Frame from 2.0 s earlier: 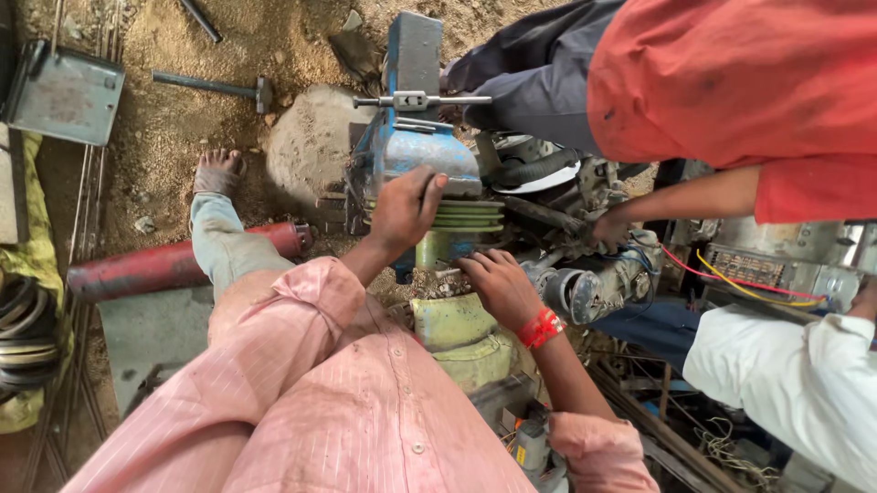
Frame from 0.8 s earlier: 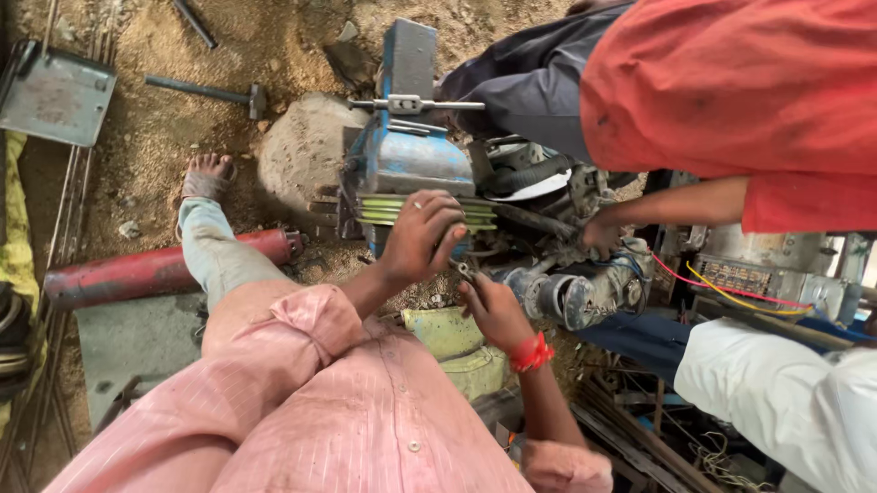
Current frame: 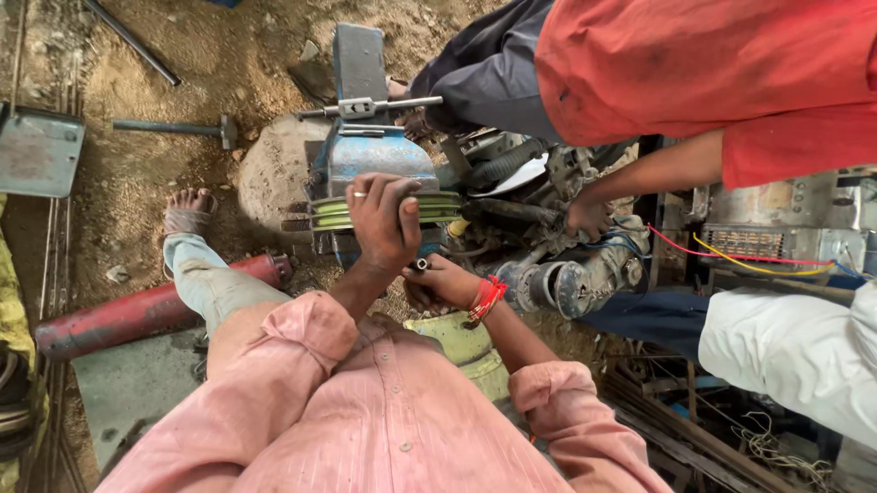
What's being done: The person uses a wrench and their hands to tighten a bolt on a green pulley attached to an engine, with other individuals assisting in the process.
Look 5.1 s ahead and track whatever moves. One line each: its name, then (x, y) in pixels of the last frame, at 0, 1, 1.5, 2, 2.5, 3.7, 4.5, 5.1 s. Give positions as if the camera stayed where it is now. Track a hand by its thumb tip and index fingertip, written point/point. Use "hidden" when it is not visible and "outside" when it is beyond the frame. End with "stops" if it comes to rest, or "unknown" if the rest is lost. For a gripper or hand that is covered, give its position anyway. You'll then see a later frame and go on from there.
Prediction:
small T-handle socket wrench: (422, 264) hidden hidden hidden hidden (382, 277) (402, 271) (402, 288)
left hand: (412, 191)/(414, 183) (451, 242)/(452, 229) (459, 257)/(461, 240) (457, 281)/(468, 263) (459, 287)/(462, 274) (217, 190)/(255, 202) (294, 230)/(320, 247) (400, 298)/(384, 295)
right hand: (399, 268)/(420, 297) (421, 290)/(442, 307) (422, 293)/(431, 306) (418, 308)/(412, 278) (401, 311)/(401, 285) (401, 275)/(394, 260) (426, 275)/(410, 256) (421, 287)/(400, 272)

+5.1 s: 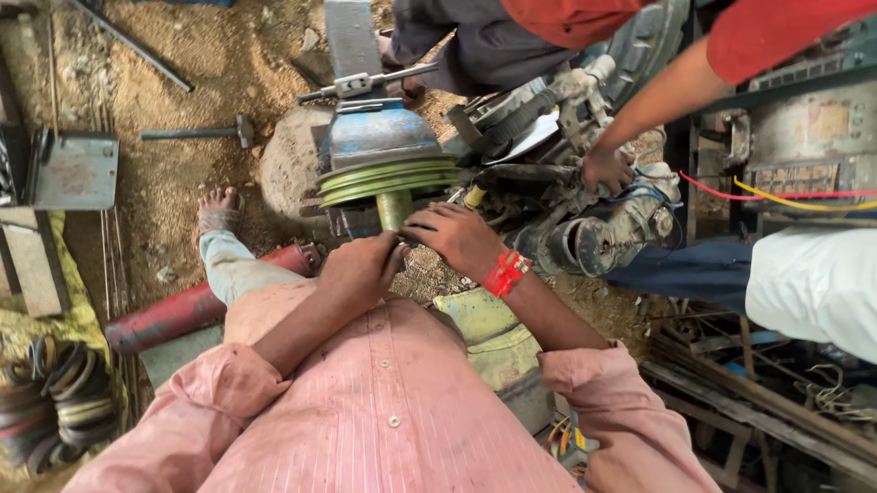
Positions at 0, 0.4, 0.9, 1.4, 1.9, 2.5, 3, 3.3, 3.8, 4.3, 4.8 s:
small T-handle socket wrench: (408, 241) (425, 228) (426, 228) (423, 229) (416, 232) (418, 216) (420, 228) (427, 224) (427, 225) (434, 224) (430, 215)
left hand: (406, 251)/(393, 250) (378, 260)/(362, 266) (325, 225)/(334, 217) (318, 178)/(326, 172) (369, 137)/(376, 139) (380, 239)/(390, 215) (424, 276)/(414, 256) (412, 275)/(405, 260) (393, 242)/(391, 235) (395, 239)/(394, 231) (369, 245)/(366, 234)
right hand: (427, 239)/(405, 226) (420, 241)/(421, 218) (415, 242)/(433, 224) (403, 234)/(428, 228) (400, 226)/(422, 246) (413, 213)/(428, 206) (419, 229)/(420, 216) (414, 239)/(411, 217) (426, 241)/(417, 221) (432, 240)/(425, 227) (421, 233)/(431, 211)

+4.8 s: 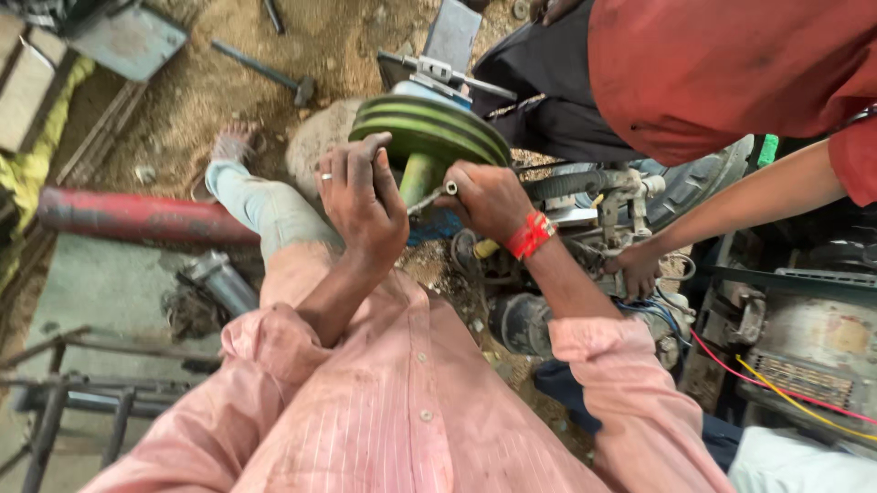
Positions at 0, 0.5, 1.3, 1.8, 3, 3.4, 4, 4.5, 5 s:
small T-handle socket wrench: (451, 188) (446, 191) (432, 192) (452, 163) (413, 189) (411, 172) (442, 192) (434, 195) hidden
left hand: (377, 152)/(381, 137) (373, 119)/(377, 102) (428, 41)/(426, 57) (384, 45)/(398, 55) (380, 142)/(379, 141) (397, 149)/(394, 148) (442, 120)/(447, 95) (467, 131)/(475, 110) (488, 218)/(472, 193)
right hand: (432, 201)/(454, 185) (423, 196)/(452, 191) (416, 177)/(432, 214) (483, 165)/(465, 188) (429, 166)/(442, 181) (437, 171)/(438, 207) (426, 192)/(442, 200) (455, 227)/(469, 254) (442, 253)/(440, 253)

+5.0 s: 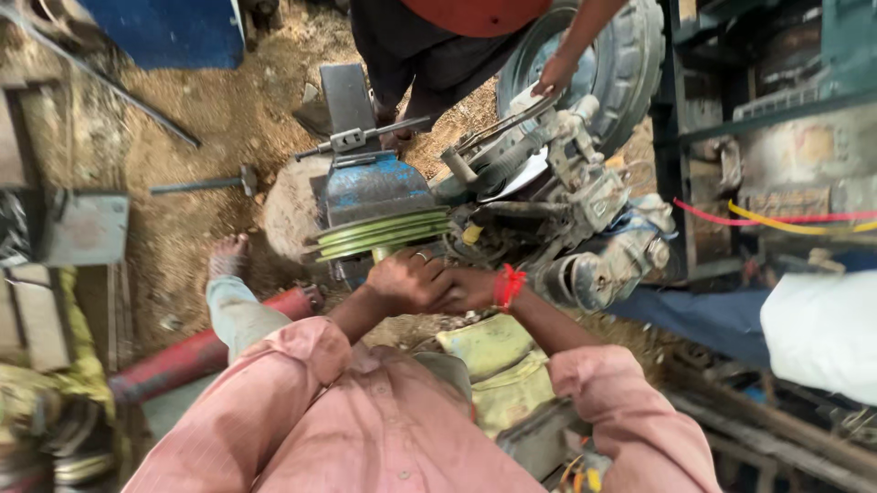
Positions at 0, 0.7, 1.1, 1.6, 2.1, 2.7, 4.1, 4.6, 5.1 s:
left hand: (458, 292)/(437, 280) (453, 307)/(439, 285) (453, 312)/(440, 289) (419, 303)/(413, 278) (375, 302)/(367, 292) (430, 308)/(446, 292) (407, 298)/(404, 286) (399, 284)/(411, 260) (390, 316)/(375, 320)
right hand: (439, 312)/(438, 310) (435, 311)/(431, 312) (433, 311)/(428, 314) (418, 304)/(427, 284) (474, 270)/(464, 260) (424, 260)/(413, 264) (439, 263)/(434, 259) (426, 294)/(437, 301) (417, 275)/(413, 271)

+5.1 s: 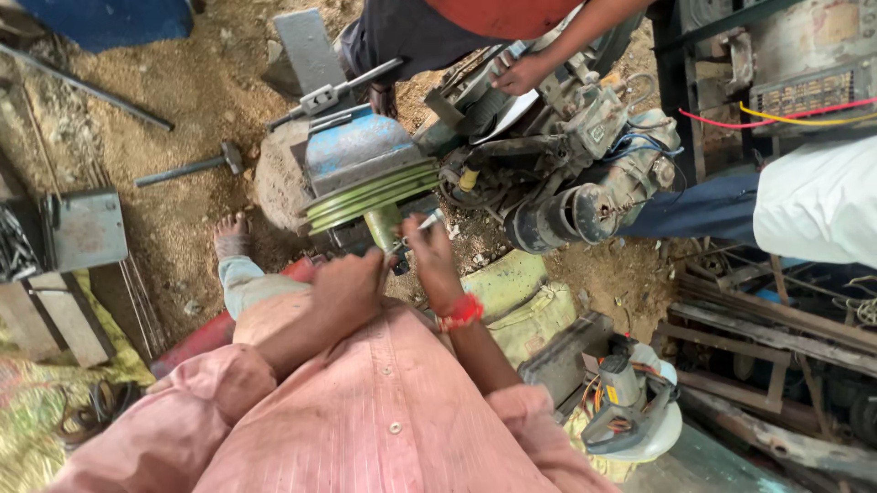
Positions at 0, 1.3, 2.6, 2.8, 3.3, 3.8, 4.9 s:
small T-handle socket wrench: (406, 240) (410, 238) (410, 240) (409, 241) (409, 240) (409, 240) (402, 257)
left hand: (391, 271)/(377, 277) (375, 264)/(358, 264) (375, 247)/(391, 207) (388, 262)/(362, 178) (364, 235)/(359, 175) (363, 243)/(368, 217) (282, 154)/(276, 149)
right hand: (410, 226)/(407, 223) (409, 206)/(397, 225) (418, 228)/(437, 205) (410, 254)/(426, 221) (405, 250)/(428, 259) (426, 245)/(416, 243) (394, 265)/(399, 257)

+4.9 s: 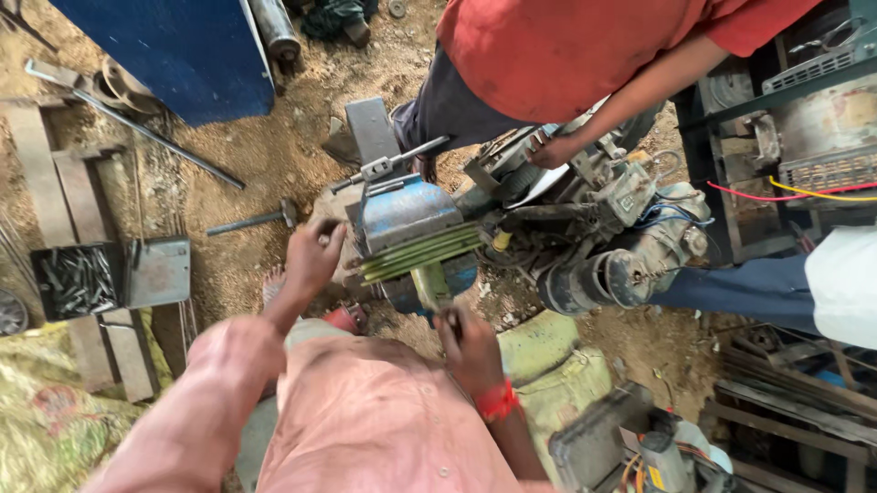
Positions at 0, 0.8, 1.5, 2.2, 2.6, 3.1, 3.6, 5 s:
small T-handle socket wrench: (447, 312) (491, 389) (486, 326) (482, 258) (502, 255) stops
long steel tap wrench: (375, 168) (362, 170) (248, 332) (331, 295) (459, 314) (470, 316) (470, 319) (446, 301)
left hand: (351, 219)/(346, 214) (365, 181)/(350, 179) (261, 349)/(255, 364) (335, 321)/(329, 313) (427, 340)/(422, 315) (405, 328)/(398, 338) (402, 328)/(396, 340) (386, 298)/(384, 305)
right hand: (439, 319)/(443, 312) (488, 397)/(491, 390) (461, 273)/(460, 244) (474, 268)/(480, 254) (484, 298)/(471, 291) (498, 303)/(486, 297) (496, 303)/(486, 297) (467, 290)/(456, 296)

